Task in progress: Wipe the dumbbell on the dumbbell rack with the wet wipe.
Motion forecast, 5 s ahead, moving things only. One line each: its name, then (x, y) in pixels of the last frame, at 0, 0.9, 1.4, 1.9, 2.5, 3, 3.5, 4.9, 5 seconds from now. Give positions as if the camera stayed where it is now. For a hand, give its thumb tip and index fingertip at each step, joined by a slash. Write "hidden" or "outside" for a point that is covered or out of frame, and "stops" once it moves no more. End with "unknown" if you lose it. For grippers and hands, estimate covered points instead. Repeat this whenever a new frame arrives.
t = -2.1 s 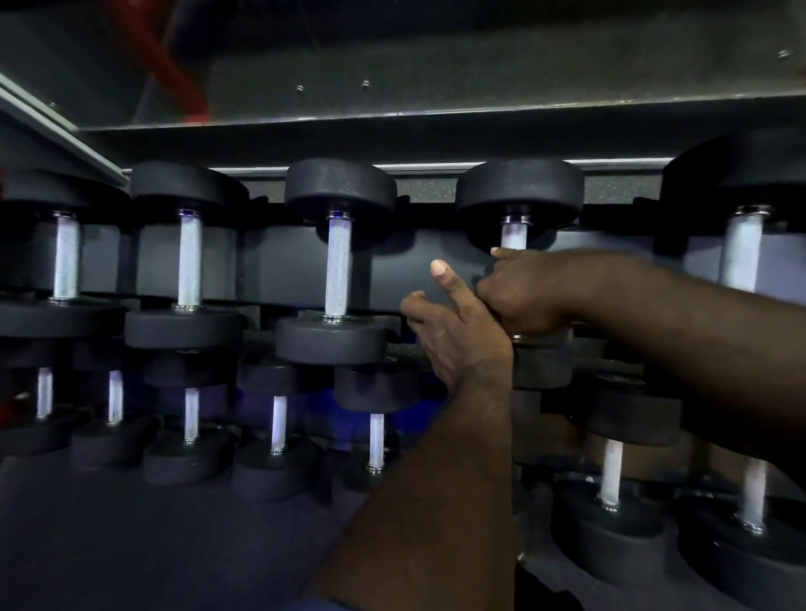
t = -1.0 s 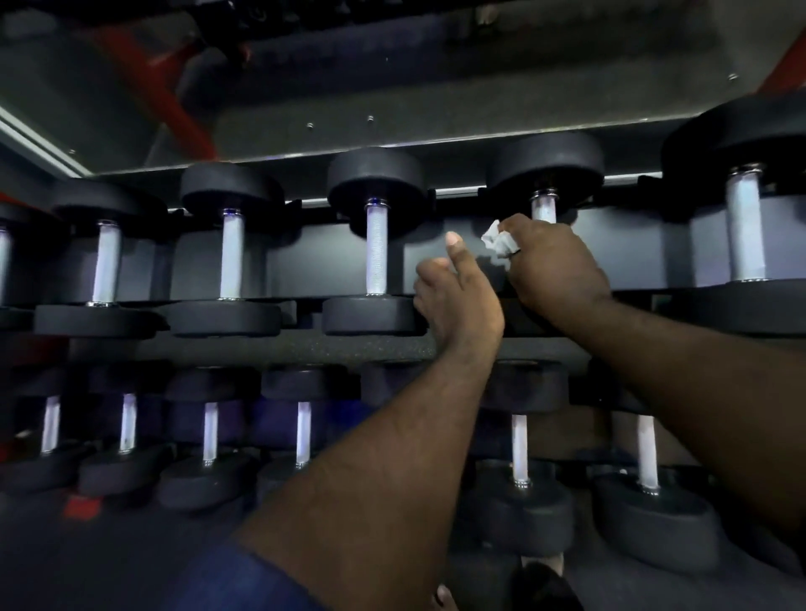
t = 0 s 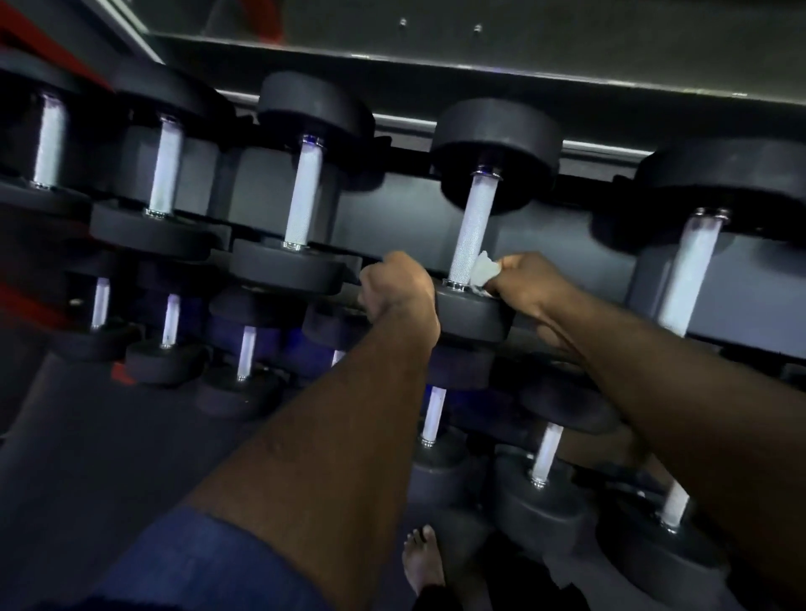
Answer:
white wet wipe: (484, 270) (450, 262) hidden hidden (440, 265) (468, 253) (474, 249) (497, 193) (501, 191)
left hand: (382, 272)/(387, 274) (386, 258)/(392, 266) (388, 264)/(394, 270) (394, 273)/(391, 273) (389, 266)/(394, 272) (401, 250)/(397, 257) (399, 254)/(402, 256) (398, 246)/(409, 250) (398, 245)/(411, 251)
right hand: (474, 282)/(475, 284) (451, 271)/(468, 256) (469, 272)/(453, 271) (452, 282)/(453, 273) (472, 263)/(466, 259) (483, 240)/(469, 229) (486, 259)/(481, 250) (496, 196)/(498, 180) (502, 199)/(492, 185)

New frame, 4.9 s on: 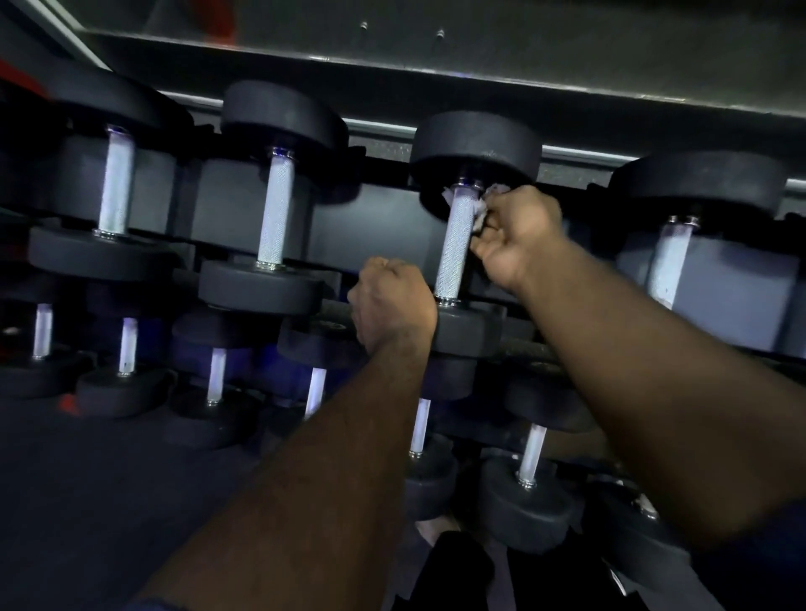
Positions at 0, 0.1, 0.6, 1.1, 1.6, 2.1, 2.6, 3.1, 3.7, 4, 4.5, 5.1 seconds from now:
white wet wipe: (479, 205) (483, 203) (461, 193) hidden hidden hidden hidden (491, 246) (467, 256) (450, 231) (470, 268) (434, 198)
left hand: (382, 263)/(393, 265) (382, 263)/(394, 267) (379, 263)/(391, 266) (380, 262)/(382, 263) (377, 266)/(377, 268) (345, 229)/(366, 260) (354, 229)/(373, 259) (361, 227)/(376, 257) (363, 226)/(370, 255) (361, 224)/(376, 253) (368, 223)/(393, 263) (383, 225)/(397, 257)
right hand: (477, 208)/(480, 193) (483, 211)/(474, 198) (470, 198)/(467, 186) (452, 228)/(457, 211) (449, 222)/(444, 230) (429, 283)/(418, 285) (456, 238)/(430, 229) (498, 210)/(490, 215) (464, 277)/(448, 268) (462, 250)/(439, 229) (479, 291)/(451, 265) (450, 237)/(448, 223)

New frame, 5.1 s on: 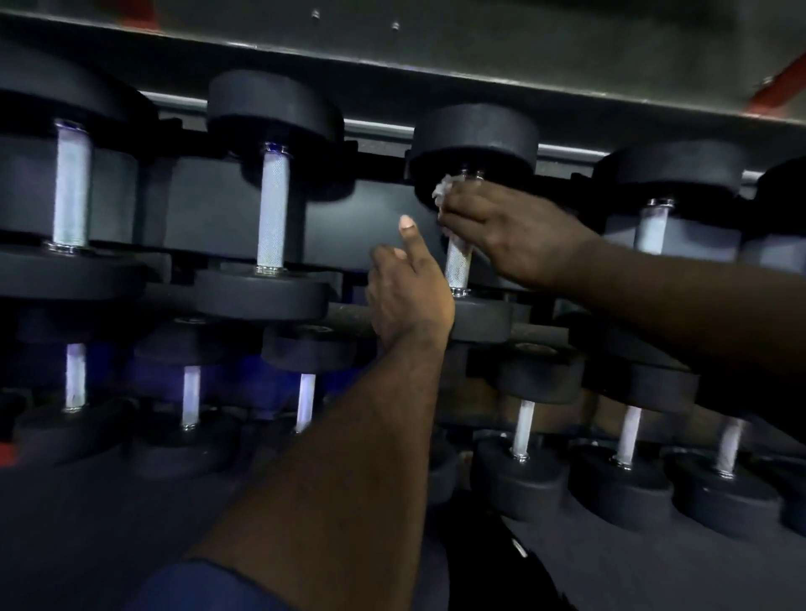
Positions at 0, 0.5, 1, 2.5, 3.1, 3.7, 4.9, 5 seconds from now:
white wet wipe: (445, 191) (438, 244) (445, 186) (480, 204) (472, 277) (405, 211) (280, 260) (281, 261)
left hand: (401, 220)/(407, 252) (410, 219)/(412, 251) (451, 220)/(432, 227) (436, 219)/(423, 236) (428, 218)/(422, 236) (318, 212)/(320, 228) (190, 253)/(207, 247) (188, 253)/(205, 246)
right hand: (465, 229)/(457, 215) (464, 265)/(443, 260) (482, 223)/(451, 203) (495, 213)/(480, 220) (479, 287)/(463, 289) (430, 219)/(409, 211) (252, 268)/(273, 269) (253, 269)/(272, 265)

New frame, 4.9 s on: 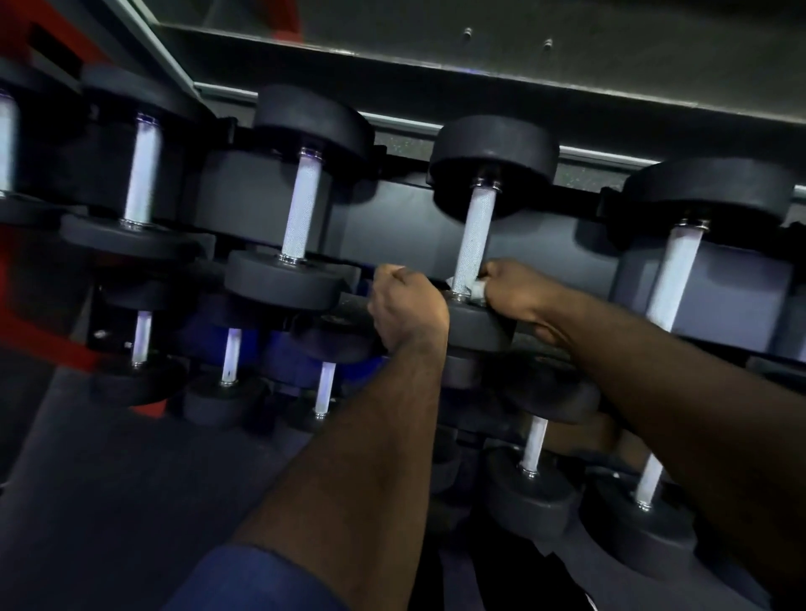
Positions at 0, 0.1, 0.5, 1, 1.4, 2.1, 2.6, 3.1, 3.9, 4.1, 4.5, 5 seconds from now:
white wet wipe: (472, 289) (472, 289) (439, 281) (439, 282) (439, 282) (461, 207) (472, 205) (482, 203) (486, 222) (471, 262) (475, 218) (461, 266)
left hand: (397, 275)/(405, 269) (396, 275)/(404, 268) (385, 264)/(397, 268) (379, 253)/(390, 262) (380, 256)/(393, 268) (383, 252)/(398, 267) (383, 257)/(396, 266) (386, 258)/(398, 265) (388, 257)/(404, 269) (389, 256)/(405, 266) (390, 256)/(402, 265) (396, 255)/(407, 265)
right hand: (451, 295)/(458, 294) (450, 296)/(458, 290) (464, 285)/(434, 287) (441, 282)/(433, 279) (469, 287)/(461, 292) (489, 238)/(463, 215) (470, 219)/(460, 206) (515, 231)/(480, 197) (487, 232)/(479, 218) (484, 274)/(469, 255) (491, 230)/(487, 225) (479, 302)/(467, 295)

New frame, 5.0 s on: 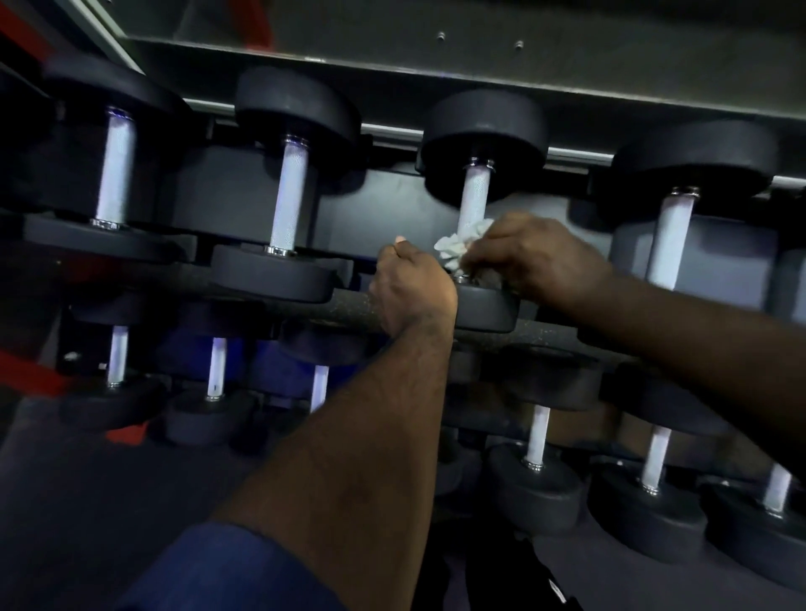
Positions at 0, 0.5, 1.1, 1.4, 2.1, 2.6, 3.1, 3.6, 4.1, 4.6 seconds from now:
white wet wipe: (461, 246) (455, 192) hidden hidden (492, 206) (482, 258) (378, 211) (271, 233) (298, 239) (304, 240)
left hand: (393, 239)/(403, 251) (389, 240)/(402, 253) (382, 240)/(399, 256) (384, 241)/(400, 255) (392, 240)/(411, 254) (397, 241)/(407, 253) (253, 220)/(259, 197) (205, 228)/(219, 223) (213, 228)/(232, 229) (212, 228)/(231, 222)
right hand: (482, 281)/(468, 275) (481, 204)/(462, 193) (472, 227)/(467, 226) (469, 247)/(449, 248) (487, 199)/(469, 189) (482, 276)/(478, 271) (376, 229)/(401, 206) (279, 245)/(277, 237) (290, 256)/(295, 257) (303, 255)/(301, 246)

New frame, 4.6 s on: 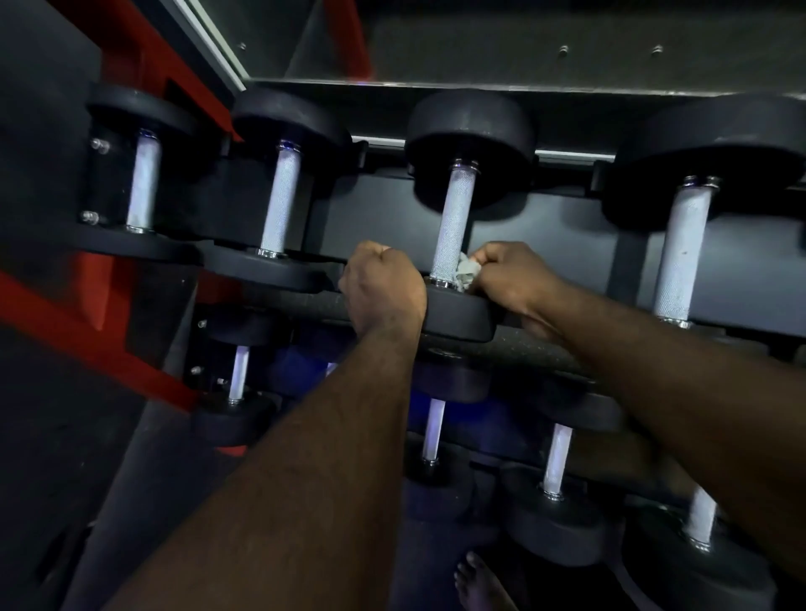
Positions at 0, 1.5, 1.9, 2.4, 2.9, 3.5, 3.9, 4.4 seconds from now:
white wet wipe: (466, 271) hidden hidden (432, 278) (464, 271) (454, 227) (424, 229) (425, 223)
left hand: (380, 259)/(396, 253) (368, 253)/(379, 250) (371, 251)/(383, 250) (368, 257)/(374, 252) (368, 256)/(374, 248) (371, 256)/(381, 249) (369, 252)/(379, 250) (364, 233)/(386, 253)
right hand: (463, 287)/(462, 277) (411, 252)/(409, 252) (413, 245)/(414, 247) (453, 273)/(430, 271) (459, 289)/(448, 281) (461, 224)/(457, 216) (446, 231)/(436, 230) (448, 259)/(453, 259)

